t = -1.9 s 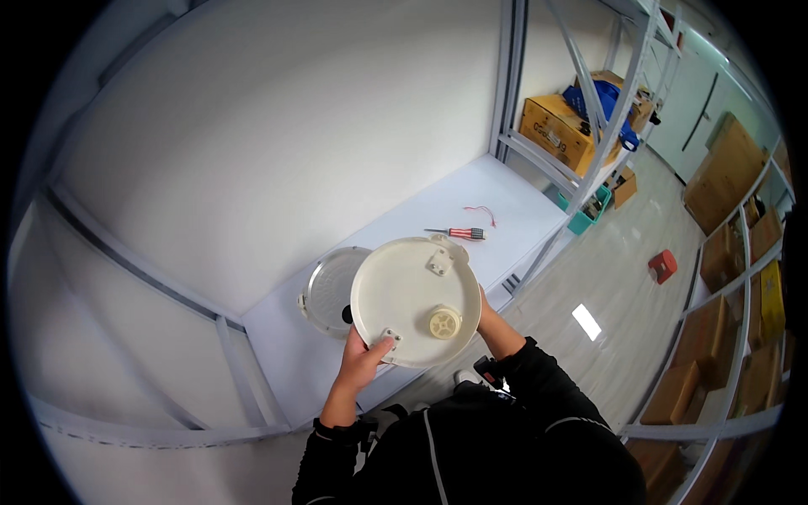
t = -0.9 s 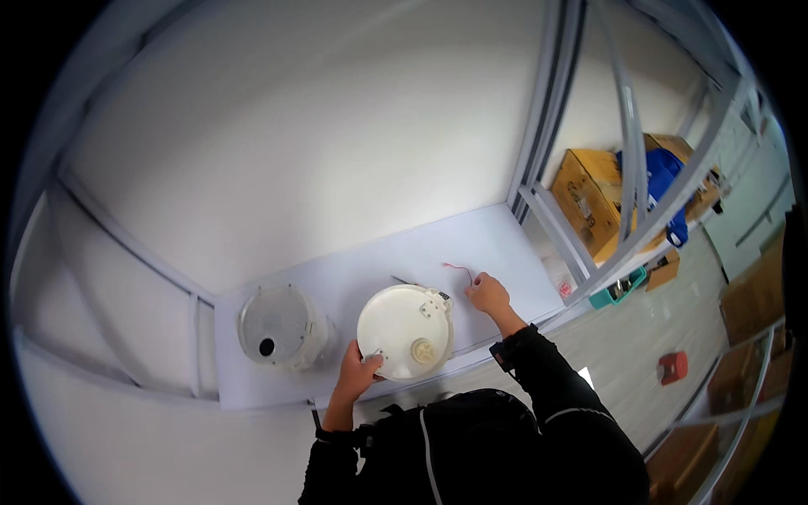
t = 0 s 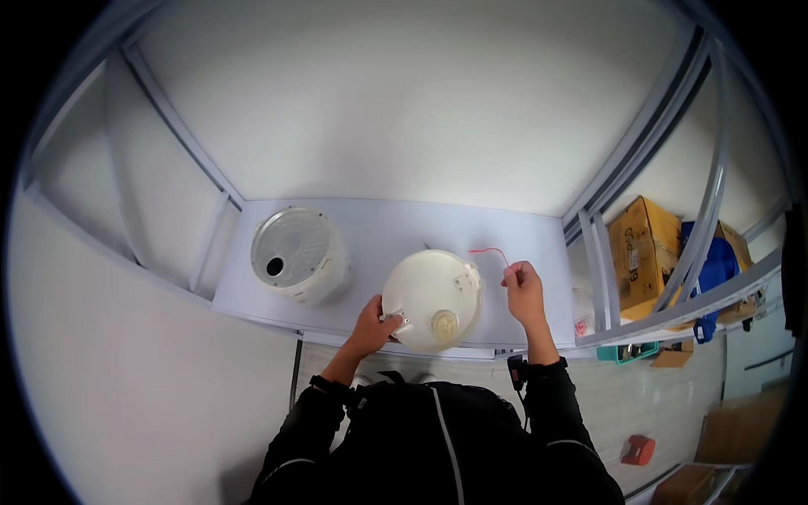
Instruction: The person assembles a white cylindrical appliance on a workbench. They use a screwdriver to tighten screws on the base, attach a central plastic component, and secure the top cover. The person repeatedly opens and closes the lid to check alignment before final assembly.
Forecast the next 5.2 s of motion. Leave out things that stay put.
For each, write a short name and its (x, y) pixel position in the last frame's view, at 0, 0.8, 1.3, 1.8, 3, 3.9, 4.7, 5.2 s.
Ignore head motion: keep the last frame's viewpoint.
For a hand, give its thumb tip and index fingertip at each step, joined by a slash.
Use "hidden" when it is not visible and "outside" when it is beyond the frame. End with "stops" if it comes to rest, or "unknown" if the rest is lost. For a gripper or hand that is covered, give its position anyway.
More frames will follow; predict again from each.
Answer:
round white plastic lid: (431, 300) (423, 291) (407, 290) (405, 292) (428, 293) stops
red and black screwdriver: (443, 267) (443, 267) (443, 267) (452, 271) (487, 269) (470, 280) (459, 277) (456, 277)
thin red wire: (496, 251) (504, 273) (477, 274) hidden hidden (479, 274) stops
left hand: (399, 318)/(395, 300) (397, 314)/(392, 301) (385, 316)/(378, 308) (386, 316)/(379, 308) (411, 288)/(394, 262) (452, 301)/(459, 290) stops
right hand: (507, 271)/(507, 274) (511, 285)/(510, 292) (484, 287)/(492, 285) (457, 288)/(461, 275) (492, 290)/(490, 275) (485, 306)/(490, 295) (484, 292)/(494, 289) (483, 292)/(492, 289)

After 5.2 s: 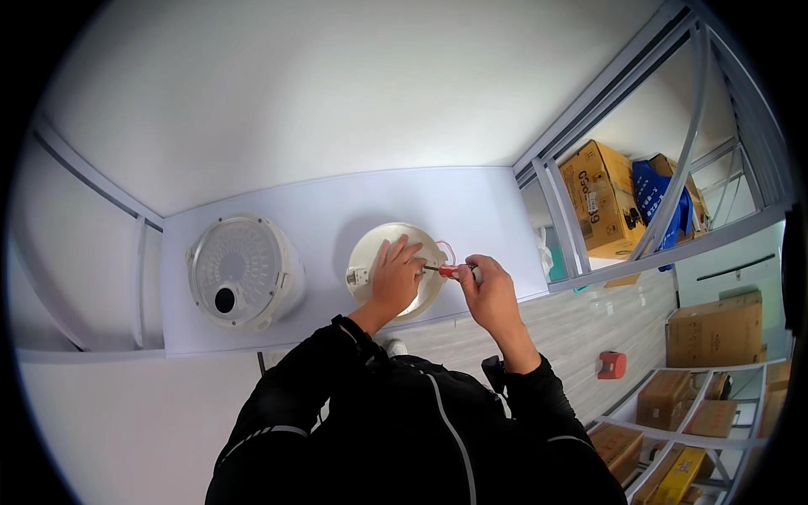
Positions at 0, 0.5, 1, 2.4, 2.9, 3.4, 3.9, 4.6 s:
right hand: (462, 267)/(469, 261) (461, 269)/(469, 261) (457, 264)/(473, 271) (451, 281)/(456, 267) (454, 274)/(461, 256) (457, 276)/(463, 261) (451, 265)/(462, 250) (462, 262)/(464, 245)

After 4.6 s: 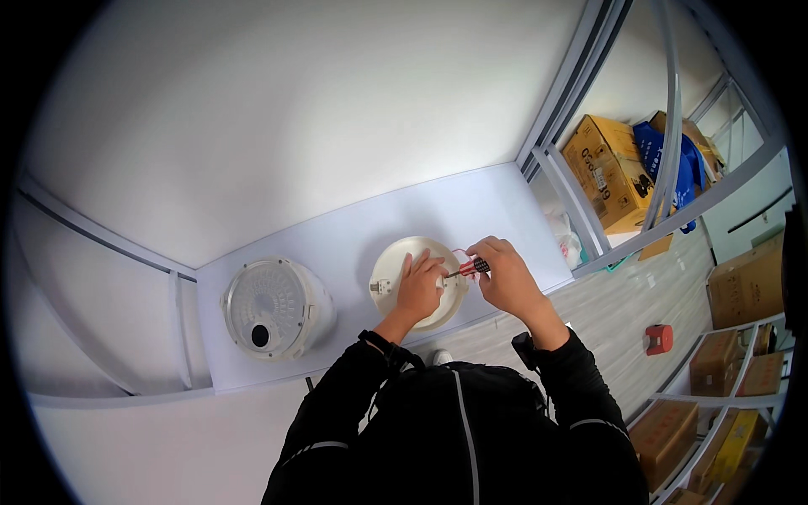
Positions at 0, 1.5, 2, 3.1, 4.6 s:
red and black screwdriver: (468, 268) (465, 276) (492, 250) (548, 268) (475, 283)
left hand: (437, 290)/(446, 275) (444, 281)/(444, 276) (434, 265)/(431, 261) (471, 272)/(474, 266) (443, 300)/(442, 284)
right hand: (474, 267)/(473, 249) (476, 284)/(466, 263) (504, 264)/(506, 240) (555, 282)/(566, 263) (477, 292)/(483, 273)

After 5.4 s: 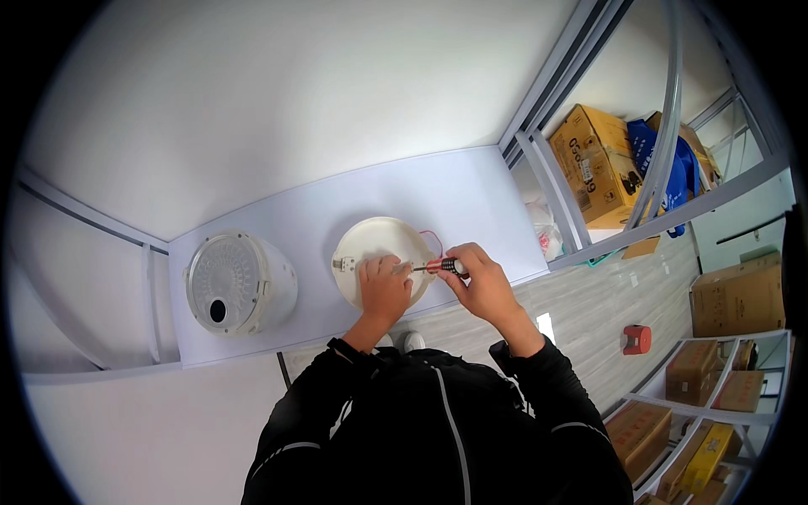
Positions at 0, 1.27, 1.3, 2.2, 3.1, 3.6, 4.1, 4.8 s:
red and black screwdriver: (439, 266) (432, 274) (432, 274) (434, 273) (426, 279) (430, 271) (430, 274) (424, 275)
right hand: (440, 274)/(449, 254) (438, 284)/(437, 266) (438, 283)/(440, 265) (433, 281)/(440, 252) (435, 293)/(424, 267) (428, 274)/(434, 257) (425, 273)/(431, 245) (430, 285)/(426, 260)

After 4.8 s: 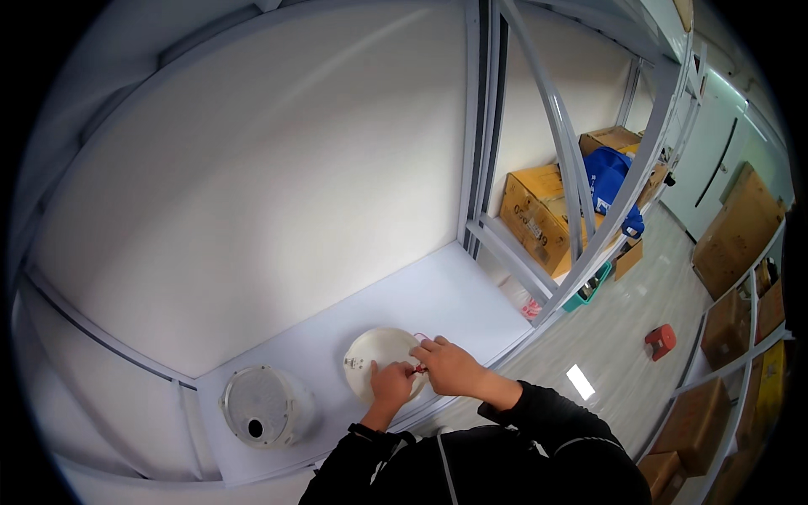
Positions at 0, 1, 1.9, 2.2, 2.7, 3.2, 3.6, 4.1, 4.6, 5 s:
red and black screwdriver: (420, 369) (416, 367) (416, 367) (416, 367) (420, 361) (460, 329) (493, 341) (500, 345) (454, 337) (417, 349)
left hand: (414, 375)/(411, 372) (414, 379)/(410, 370) (412, 379)/(411, 373) (411, 377)/(408, 373) (409, 371)/(404, 370) (416, 360)/(413, 359) (438, 358)/(436, 358) (435, 353)/(436, 356) (360, 373)/(356, 363) (357, 389)/(347, 382)
right hand: (428, 375)/(418, 357) (423, 371)/(419, 355) (421, 370)/(418, 358) (421, 369)/(420, 359) (428, 365)/(427, 355) (469, 332)/(472, 323) (500, 347)/(505, 338) (505, 350)/(510, 342) (463, 342)/(466, 330) (427, 351)/(426, 339)

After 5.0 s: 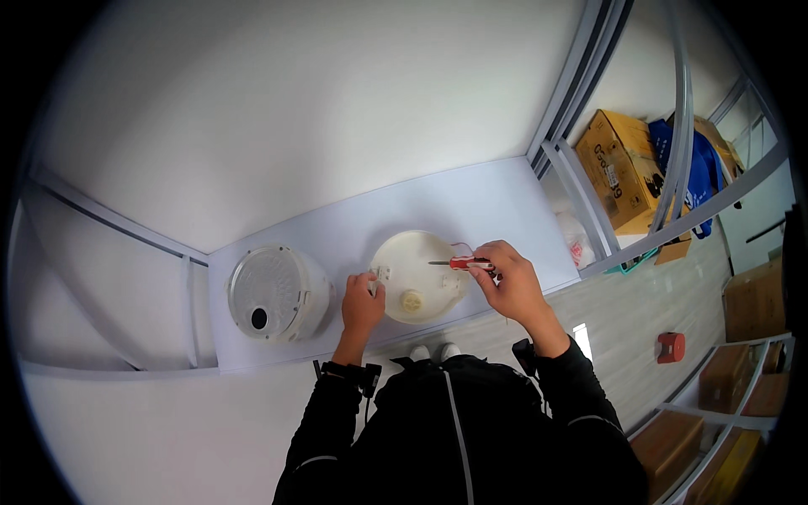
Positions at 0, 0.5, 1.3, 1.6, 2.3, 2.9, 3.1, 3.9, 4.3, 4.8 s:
red and black screwdriver: (463, 263) (467, 268) (426, 303) (426, 302) (420, 304) (415, 304) (416, 304) (411, 304) (418, 305) (410, 303)
left hand: (380, 288)/(371, 277) (391, 293)/(380, 278) (413, 308)/(407, 295) (414, 306)/(408, 294) (414, 306)/(411, 294) (415, 306)/(412, 294) (415, 306)/(412, 293) (418, 305)/(413, 293) (414, 306)/(410, 293) (403, 301)/(404, 294)
right hand: (474, 269)/(477, 254) (477, 274)/(481, 259) (434, 308)/(429, 299) (433, 306)/(434, 301) (428, 309)/(426, 303) (430, 314)/(422, 306) (431, 309)/(419, 298) (419, 311)/(415, 298) (434, 313)/(424, 299) (421, 314)/(413, 293)

